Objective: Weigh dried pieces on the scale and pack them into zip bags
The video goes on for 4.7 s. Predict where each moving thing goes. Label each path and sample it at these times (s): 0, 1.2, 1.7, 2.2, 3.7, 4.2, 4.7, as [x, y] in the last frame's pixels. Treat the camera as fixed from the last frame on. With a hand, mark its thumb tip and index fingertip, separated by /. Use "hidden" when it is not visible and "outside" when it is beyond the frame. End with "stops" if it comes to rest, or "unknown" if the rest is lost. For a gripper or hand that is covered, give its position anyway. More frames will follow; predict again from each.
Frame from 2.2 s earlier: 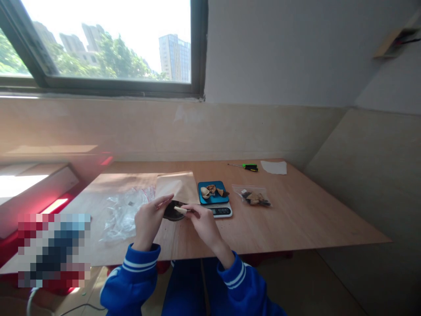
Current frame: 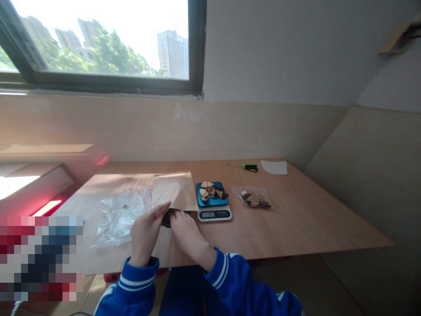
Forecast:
small clear zip bag: hidden [137, 205] [144, 211] [184, 213] [201, 222] stops
handful of dark-edged dried slices: [218, 192] [218, 192] [218, 192] [218, 192] [218, 191] [210, 211] hidden
left hand: [165, 209]/[168, 203] [146, 211]/[145, 212] [148, 209]/[145, 204] [169, 217]/[165, 211] [198, 220]/[191, 206] [199, 221]/[196, 208] [203, 223]/[201, 210]
right hand: [175, 222]/[167, 214] [179, 264]/[169, 263] [184, 230]/[179, 218] [206, 211]/[206, 217] [217, 192]/[216, 184] [214, 212]/[209, 203] [199, 218]/[197, 215]

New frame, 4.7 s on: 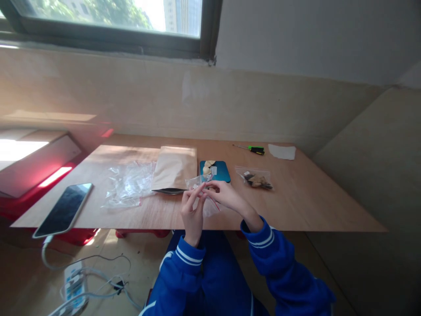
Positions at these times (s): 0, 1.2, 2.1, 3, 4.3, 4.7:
small clear zip bag: [204, 195] [193, 182] [193, 184] [194, 213] [211, 210] [210, 210]
handful of pale dried slices: [209, 167] [210, 167] [199, 168] [207, 210] [223, 213] hidden
left hand: [205, 195]/[203, 183] [184, 176]/[181, 167] [182, 178]/[180, 168] [190, 191]/[195, 182] [194, 198]/[196, 198] [201, 203]/[202, 198]
right hand: [201, 191]/[199, 189] [207, 172]/[206, 164] [197, 175]/[195, 167] [210, 190]/[208, 193] [230, 195]/[232, 183] [213, 199]/[212, 203]

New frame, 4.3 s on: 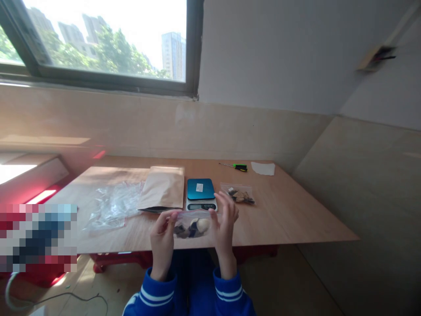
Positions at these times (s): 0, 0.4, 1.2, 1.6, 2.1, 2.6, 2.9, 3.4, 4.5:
small clear zip bag: [193, 225] [191, 224] [189, 226] [186, 225] [183, 227] [182, 226] [180, 226] [182, 228] [175, 232]
handful of dark-edged dried slices: [184, 230] [189, 227] [187, 229] [183, 228] hidden hidden hidden hidden [170, 236]
handful of pale dried slices: [202, 226] hidden hidden hidden hidden hidden hidden hidden [186, 232]
left hand: [176, 214]/[180, 214] [183, 217]/[185, 214] [184, 219]/[184, 217] [178, 217]/[179, 216] [175, 219]/[176, 219] [176, 220]/[177, 218] [172, 220]/[173, 218] [177, 219]/[176, 214] [163, 216]/[162, 216]
right hand: [209, 209]/[212, 197] [195, 213]/[195, 218] [188, 214]/[186, 219] [185, 216]/[184, 218] [188, 215]/[183, 222] [185, 214]/[181, 219] [181, 218]/[180, 215] [185, 216]/[180, 221] [185, 221]/[178, 222]

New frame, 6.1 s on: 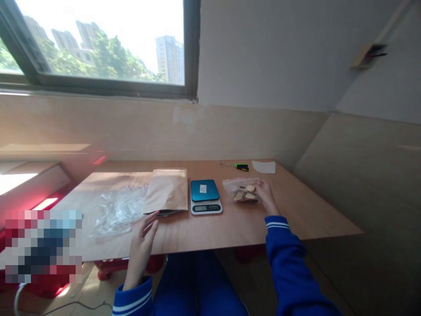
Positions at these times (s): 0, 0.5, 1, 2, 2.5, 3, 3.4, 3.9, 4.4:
few tan dried slices: hidden hidden hidden [173, 207] [205, 185] stops
left hand: [157, 222]/[158, 213] [155, 209]/[161, 201] [160, 193]/[162, 188] [162, 196]/[164, 192] [162, 195]/[164, 191] [163, 194]/[165, 191] [167, 198]/[169, 195] [164, 196]/[166, 192] [161, 193]/[162, 190]
right hand: [253, 179]/[256, 180] [237, 195]/[242, 186] [176, 210]/[170, 208] [172, 211]/[164, 205] [204, 184]/[205, 180] [184, 205]/[176, 204] [172, 200]/[164, 198] [175, 206]/[169, 204] [204, 185]/[202, 178]

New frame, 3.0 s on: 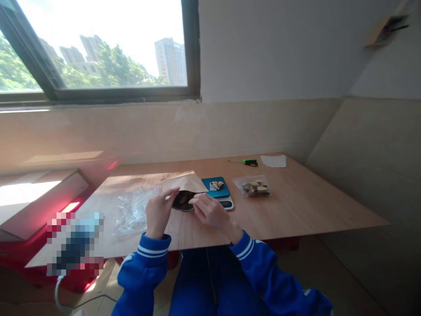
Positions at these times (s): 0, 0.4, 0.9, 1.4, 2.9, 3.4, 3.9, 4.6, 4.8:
few brown dried slices: hidden hidden hidden [213, 176] [210, 187] stops
left hand: [175, 193]/[177, 190] [179, 197]/[181, 193] [176, 195]/[177, 192] [173, 193]/[174, 189] [169, 199]/[172, 196] [170, 199]/[172, 196] [160, 192]/[162, 188] [160, 196]/[162, 192] [160, 197]/[163, 193]
right hand: [196, 203]/[188, 202] [184, 199]/[176, 197] [187, 204]/[182, 202] [214, 183]/[212, 176] [174, 206]/[170, 202] [183, 206]/[178, 206] [220, 191]/[218, 185] [195, 200]/[192, 195] [196, 198]/[191, 194]

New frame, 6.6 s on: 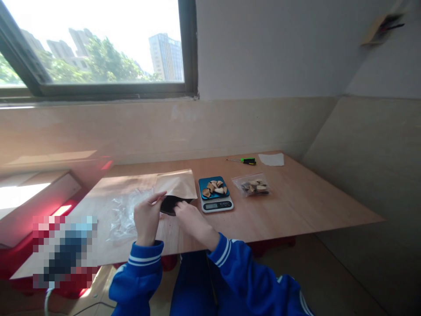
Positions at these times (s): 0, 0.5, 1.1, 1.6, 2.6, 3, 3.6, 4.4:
brown wedge-shaped dried slice: hidden hidden hidden [174, 205] [208, 174] [202, 178] [202, 178] [249, 130]

